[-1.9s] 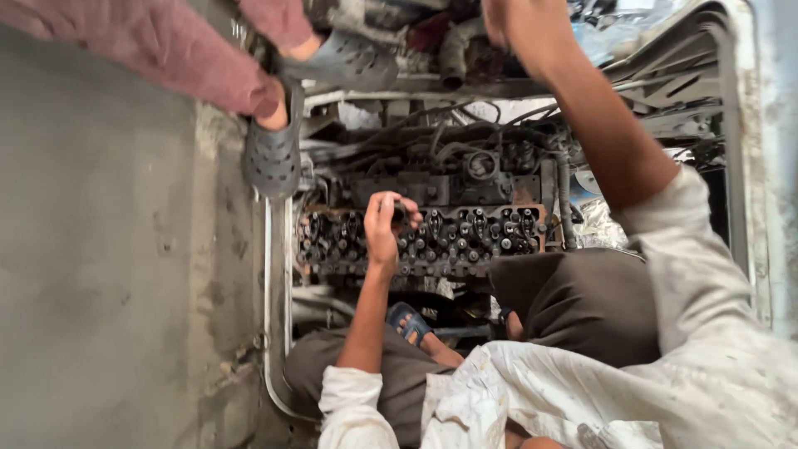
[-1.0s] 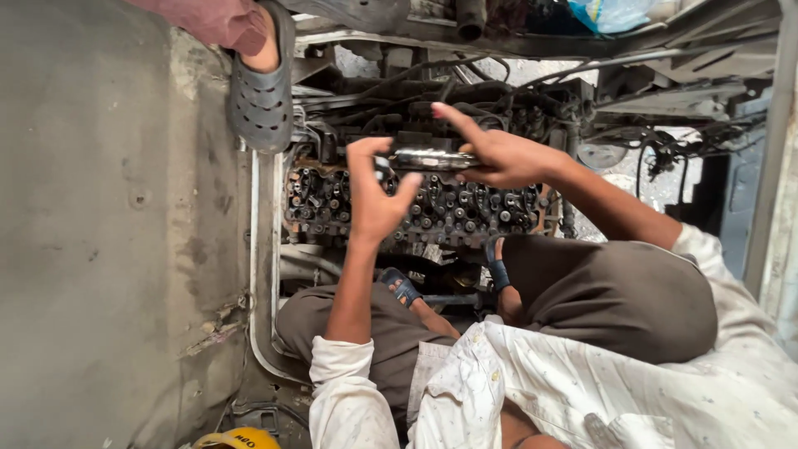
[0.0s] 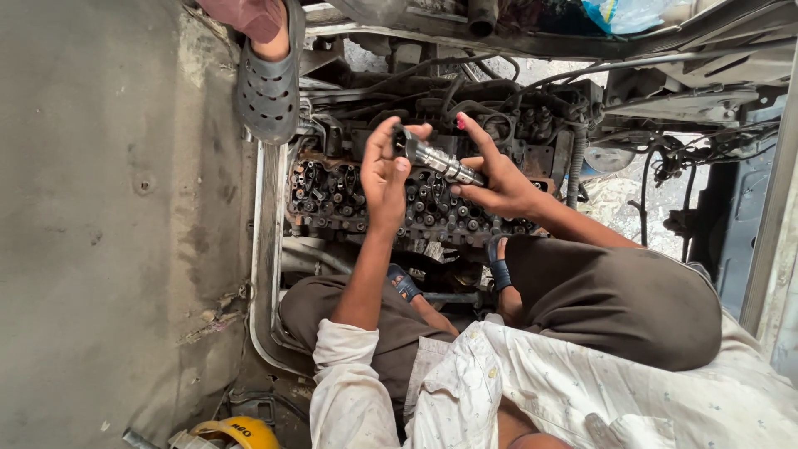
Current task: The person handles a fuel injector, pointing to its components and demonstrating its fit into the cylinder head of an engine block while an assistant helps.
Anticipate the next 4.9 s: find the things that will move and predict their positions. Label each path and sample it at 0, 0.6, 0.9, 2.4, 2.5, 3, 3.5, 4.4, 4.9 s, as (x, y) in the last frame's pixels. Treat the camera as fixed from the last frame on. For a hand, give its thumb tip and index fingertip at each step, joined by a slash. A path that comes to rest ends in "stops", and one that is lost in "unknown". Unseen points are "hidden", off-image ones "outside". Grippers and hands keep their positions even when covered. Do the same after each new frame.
silver fuel injector: (443, 163) (439, 161) (432, 154) (447, 193) (444, 189) (441, 184) (448, 176) (436, 159) (431, 158)
dark metal injector clamp: (401, 142) (430, 152) (435, 152) (454, 196) (446, 190) (437, 185) (400, 175) (445, 155) (441, 155)
left hand: (401, 156)/(397, 119) (415, 166)/(430, 119) (419, 163)/(441, 122) (440, 228)/(449, 162) (441, 222)/(444, 155) (432, 215)/(428, 141) (416, 199)/(401, 154) (443, 170)/(433, 156) (428, 162)/(430, 160)
right hand: (458, 192)/(465, 113) (461, 190)/(456, 115) (455, 178)/(478, 100) (466, 196)/(476, 113) (463, 196)/(474, 113) (463, 196)/(468, 115) (466, 188)/(479, 108) (445, 179)/(488, 103) (448, 179)/(481, 99)

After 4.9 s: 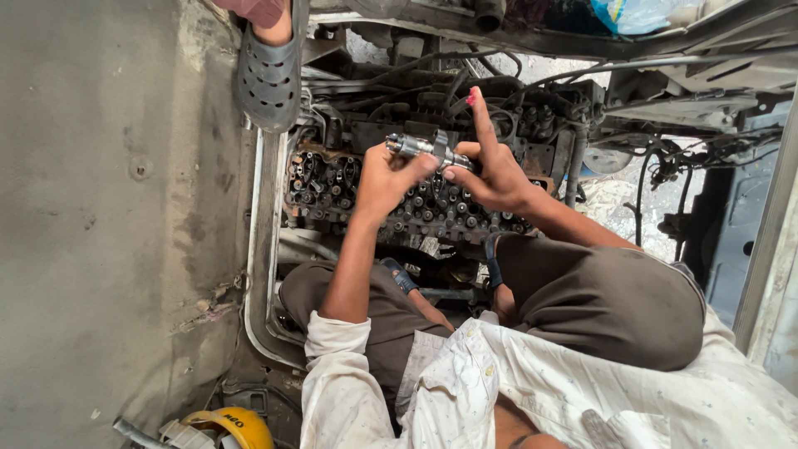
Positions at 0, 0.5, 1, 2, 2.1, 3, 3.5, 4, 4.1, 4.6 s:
silver fuel injector: (431, 151) (438, 151) (435, 165) (414, 156) (397, 150) (429, 163) (426, 158) (404, 120) (402, 115) (425, 167)
dark metal injector clamp: (441, 148) (448, 148) (430, 150) (400, 154) (402, 155) (418, 167) (415, 164) (390, 132) (389, 127) (421, 180)
left hand: (428, 156)/(430, 153) (440, 167)/(431, 122) (433, 174)/(420, 148) (420, 155)/(393, 153) (398, 154)/(378, 150) (453, 170)/(432, 166) (447, 164)/(427, 162) (424, 123)/(391, 131) (417, 119)/(388, 127) (432, 191)/(457, 188)
right hand: (448, 173)/(484, 91) (455, 169)/(487, 82) (446, 179)/(455, 94) (475, 149)/(477, 99) (494, 144)/(497, 90) (469, 202)/(447, 132) (457, 198)/(448, 128) (438, 177)/(444, 104) (438, 184)/(437, 116) (477, 186)/(446, 124)

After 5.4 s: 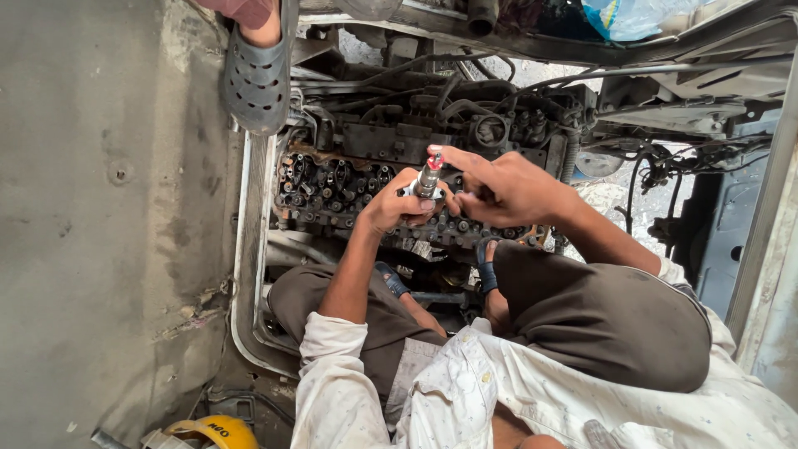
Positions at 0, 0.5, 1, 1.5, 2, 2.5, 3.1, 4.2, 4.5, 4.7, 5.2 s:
silver fuel injector: (426, 181) (422, 169) (409, 141) (409, 143) (402, 142) (419, 176) (411, 143) (419, 150) (422, 150) (415, 151) (407, 140)
dark metal injector clamp: (420, 192) (410, 179) (391, 151) (385, 150) (380, 152) (405, 181) (393, 156) (410, 172) (413, 175) (408, 175) (404, 168)
left hand: (427, 207)/(449, 207) (436, 184)/(437, 184) (416, 149)/(386, 132) (400, 149)/(375, 128) (406, 152)/(385, 135) (438, 187)/(435, 168) (419, 153)/(398, 140) (439, 175)/(439, 173) (441, 181)/(440, 177) (437, 180)/(437, 176) (430, 172)/(429, 163)
right hand: (463, 201)/(439, 140) (460, 205)/(444, 133) (456, 191)/(453, 125) (466, 178)/(458, 113) (463, 183)/(457, 125) (470, 206)/(442, 148) (445, 204)/(449, 134) (458, 165)/(455, 115) (453, 156)/(445, 113) (456, 151)/(453, 102) (451, 159)/(438, 121)

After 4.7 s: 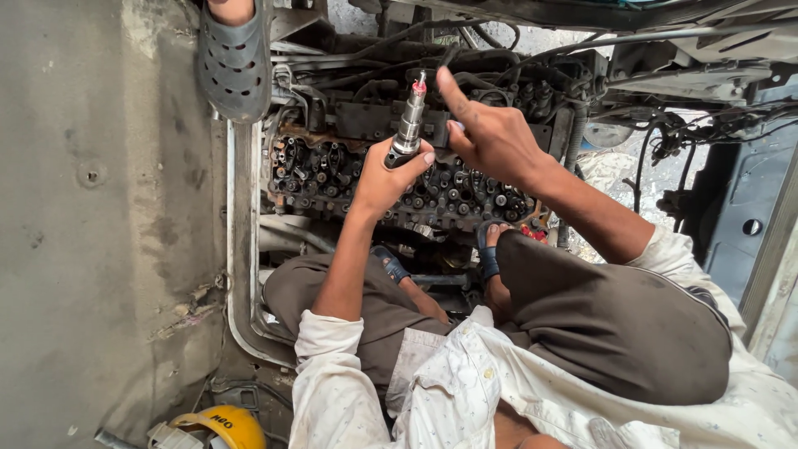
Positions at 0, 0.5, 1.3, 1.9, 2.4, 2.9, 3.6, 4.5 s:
silver fuel injector: (408, 126) (399, 114) (379, 136) (440, 120) (377, 173) (413, 160) (441, 160) (459, 160)
dark metal injector clamp: (400, 152) (396, 145) (403, 141) (462, 125) (401, 177) (435, 167) (459, 162) (474, 175)
left hand: (431, 157)/(430, 153) (423, 148)/(422, 139) (409, 145)/(406, 113) (464, 136)/(449, 98) (395, 172)/(393, 162) (414, 161)/(428, 152) (442, 163)/(444, 133) (450, 159)/(462, 145)
right hand: (451, 126)/(448, 73) (445, 135)/(432, 93) (461, 141)/(468, 160) (492, 136)/(482, 160) unknown

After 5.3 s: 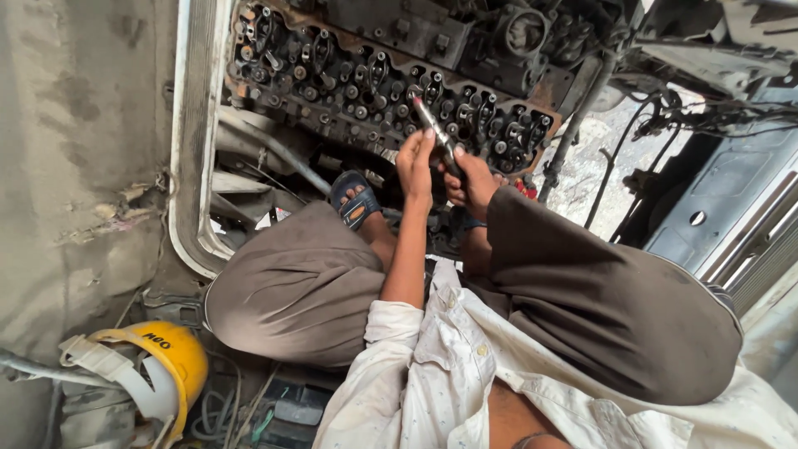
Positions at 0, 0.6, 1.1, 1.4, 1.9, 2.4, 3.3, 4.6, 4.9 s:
silver fuel injector: (435, 132) (459, 164) (480, 157) (482, 157) (483, 166) (483, 169) hidden hidden hidden
left hand: (427, 133)/(437, 138) (452, 145)/(454, 162) (466, 141)/(475, 150) (463, 143)/(475, 151) (468, 151)/(475, 162) (467, 151)/(474, 163) (470, 165)/(470, 166) stops
right hand: (461, 149)/(443, 170) (462, 184)/(473, 178) (482, 184)/(500, 169) (485, 183)/(503, 172) (482, 183)/(499, 171) (476, 175)/(495, 167) stops

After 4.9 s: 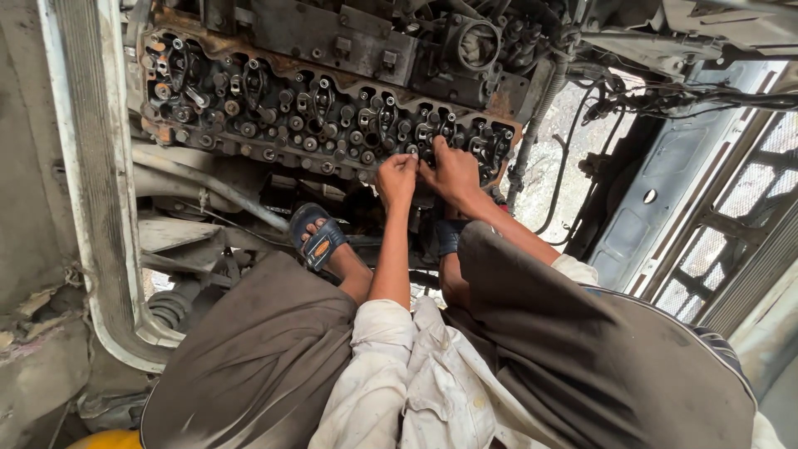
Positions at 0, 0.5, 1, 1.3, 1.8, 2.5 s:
left hand: (414, 154)/(413, 158) (413, 143)/(410, 141) (413, 139)/(406, 141) (416, 136)/(404, 139) (419, 136)/(405, 132) (419, 131)/(405, 120)
right hand: (420, 162)/(440, 150) (443, 171)/(450, 165) (430, 165)/(451, 156) (430, 166)/(455, 146) stops

